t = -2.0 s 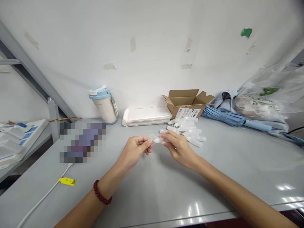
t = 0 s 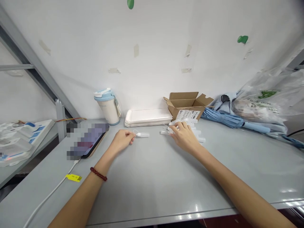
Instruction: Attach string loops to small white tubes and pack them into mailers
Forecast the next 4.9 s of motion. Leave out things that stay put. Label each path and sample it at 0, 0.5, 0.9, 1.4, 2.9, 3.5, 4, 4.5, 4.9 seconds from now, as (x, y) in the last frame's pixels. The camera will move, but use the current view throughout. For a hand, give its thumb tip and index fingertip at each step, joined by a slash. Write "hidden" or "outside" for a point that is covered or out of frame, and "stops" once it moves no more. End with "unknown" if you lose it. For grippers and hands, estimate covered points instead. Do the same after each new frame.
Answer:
small white tube with loop: (165, 132) (165, 131) (166, 130) (163, 130) (160, 136) (160, 138) (160, 135) (158, 137) (159, 137)
left hand: (137, 134)/(135, 139) (133, 136)/(133, 140) (133, 135)/(135, 137) (148, 135)/(149, 134) (151, 137)/(151, 144) (153, 140)/(152, 147) (150, 136)/(150, 142) (149, 137)/(148, 144) (150, 136)/(149, 144)
right hand: (172, 133)/(170, 129) (172, 137)/(160, 133) (169, 135)/(160, 131) (169, 131)/(166, 127) (167, 137)/(162, 133) (169, 137)/(161, 135) (168, 137)/(162, 133) (167, 139)/(160, 135) (166, 139)/(161, 136)

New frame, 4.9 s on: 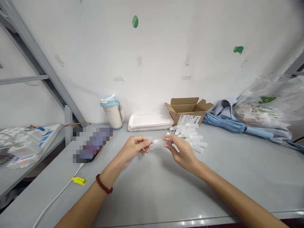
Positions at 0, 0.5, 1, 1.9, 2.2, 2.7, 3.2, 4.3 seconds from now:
small white tube with loop: (160, 142) (161, 143) (161, 143) (147, 143) (145, 142) hidden hidden hidden
left hand: (152, 141)/(151, 148) (154, 144)/(152, 151) (153, 140)/(152, 149) (145, 141)/(145, 134) (147, 144)/(150, 137) (145, 141)/(147, 133) (153, 139)/(155, 141) (155, 140)/(156, 142)
right hand: (167, 144)/(162, 140) (170, 146)/(164, 143) (168, 145)/(163, 142) (163, 141)/(164, 137) (162, 143)/(164, 140) (166, 139)/(164, 137) (170, 133)/(169, 135) (169, 135)/(169, 140)

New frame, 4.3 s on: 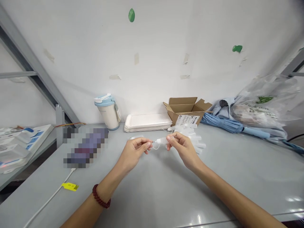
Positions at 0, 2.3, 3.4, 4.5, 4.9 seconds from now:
small white tube with loop: (163, 141) (171, 139) (165, 142) (139, 149) (139, 143)
left hand: (152, 142)/(153, 144) (151, 141)/(152, 141) (152, 140)/(153, 146) (141, 152)/(140, 136) (139, 145)/(140, 136)
right hand: (168, 136)/(167, 142) (174, 133)/(171, 139) (169, 136)/(170, 144) unknown

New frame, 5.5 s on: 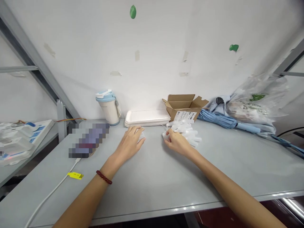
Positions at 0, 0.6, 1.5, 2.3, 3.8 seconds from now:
small white tube with loop: (166, 134) (165, 131) (164, 135) (162, 138) (141, 140)
left hand: (144, 138)/(146, 130) (150, 138)/(151, 130) (152, 136)/(153, 138) (154, 139)/(153, 144) (132, 142)/(129, 148)
right hand: (167, 140)/(167, 136) (169, 128)/(165, 133) (167, 128)/(165, 137) (165, 131)/(164, 141) (173, 129)/(168, 128)

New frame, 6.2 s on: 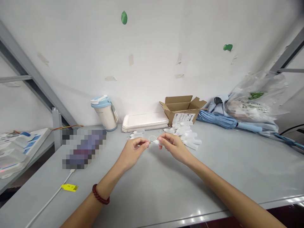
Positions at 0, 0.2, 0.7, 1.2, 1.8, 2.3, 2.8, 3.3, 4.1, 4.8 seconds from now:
small white tube with loop: (159, 142) (159, 143) (159, 144) (157, 146) (147, 147) (141, 148) (141, 146) stops
left hand: (150, 143)/(151, 146) (151, 143)/(151, 146) (150, 144)/(152, 148) (151, 148)/(153, 151) (142, 147)/(137, 154) (136, 143)/(131, 133) (141, 147)/(137, 134) (144, 148)/(141, 135) (149, 147)/(151, 137) (141, 139)/(143, 134)
right hand: (159, 138)/(158, 144) (158, 138)/(158, 145) (158, 140)/(159, 147) (157, 144)/(156, 147) (160, 143)/(157, 139) (162, 142)/(159, 139) (167, 135)/(165, 133) (173, 132)/(170, 130) (168, 137)/(166, 135) (168, 136)/(166, 134)

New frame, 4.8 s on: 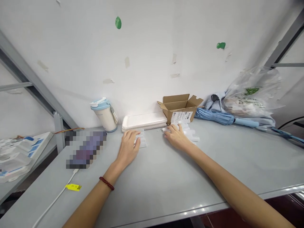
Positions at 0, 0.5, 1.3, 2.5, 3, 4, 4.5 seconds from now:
small white tube with loop: (167, 130) (163, 131) (158, 135) (156, 141) (156, 140) (156, 141) (149, 135)
left hand: (140, 139)/(142, 134) (144, 146)/(147, 141) (144, 138)/(147, 135) (147, 142)/(150, 147) (147, 142)/(150, 140) (146, 142)/(148, 145) (138, 137)/(140, 138)
right hand: (167, 135)/(165, 133) (168, 132)/(163, 135) (161, 136)/(159, 136) (159, 138)/(157, 140) (159, 135)/(158, 141) (158, 134)/(166, 145) (163, 131)/(164, 138)

